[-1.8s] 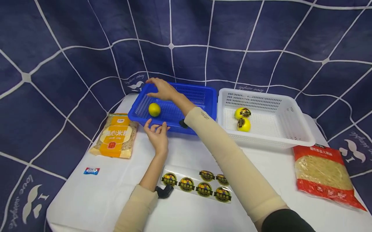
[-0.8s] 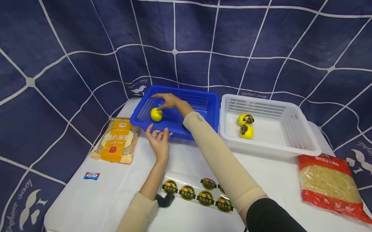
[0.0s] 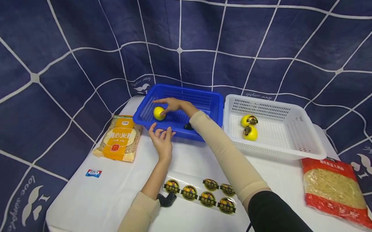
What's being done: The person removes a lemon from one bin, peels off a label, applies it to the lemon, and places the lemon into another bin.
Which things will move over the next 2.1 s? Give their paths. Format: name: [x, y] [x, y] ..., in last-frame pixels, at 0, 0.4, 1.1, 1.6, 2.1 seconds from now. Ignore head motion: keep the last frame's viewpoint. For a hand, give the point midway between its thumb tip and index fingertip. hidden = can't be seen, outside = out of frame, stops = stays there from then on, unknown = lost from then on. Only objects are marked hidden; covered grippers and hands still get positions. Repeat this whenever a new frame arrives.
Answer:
right hand: [153, 108] [154, 110] [155, 114] stops

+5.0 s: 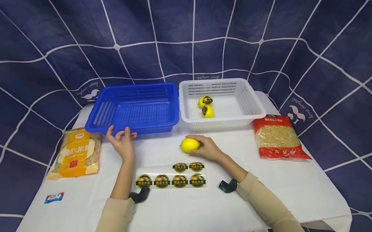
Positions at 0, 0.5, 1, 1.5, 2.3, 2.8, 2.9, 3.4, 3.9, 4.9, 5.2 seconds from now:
round black and gold label: [180, 167] [180, 167] [180, 167] [180, 167] [180, 169] [181, 168] [181, 168] [187, 167] [189, 169] [191, 160] [198, 149]
clear sheet of labels: [171, 175] [171, 175] [171, 175] [171, 175] [171, 177] [171, 176] [172, 176] [178, 176] stops
left hand: [114, 127] [124, 127] [154, 147] [165, 168] [166, 171] [167, 170] [168, 171] [174, 169] [177, 170] [174, 167] [172, 155]
right hand: [185, 146] [186, 146] [188, 145] [191, 162] [189, 174] [190, 171] [189, 170] [189, 165] [189, 166] [194, 159] [201, 148]

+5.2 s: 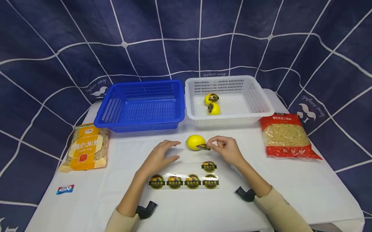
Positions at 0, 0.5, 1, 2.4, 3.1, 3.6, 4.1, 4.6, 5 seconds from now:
round black and gold label: [203, 147] [205, 137] [198, 143] [198, 144] [198, 144] [197, 144] [198, 141] stops
left hand: [177, 152] [191, 139] [196, 145] [196, 144] [196, 142] stops
right hand: [206, 146] [207, 134] [199, 140] [197, 141] [196, 140] [196, 139] [197, 136] [198, 136] [198, 140]

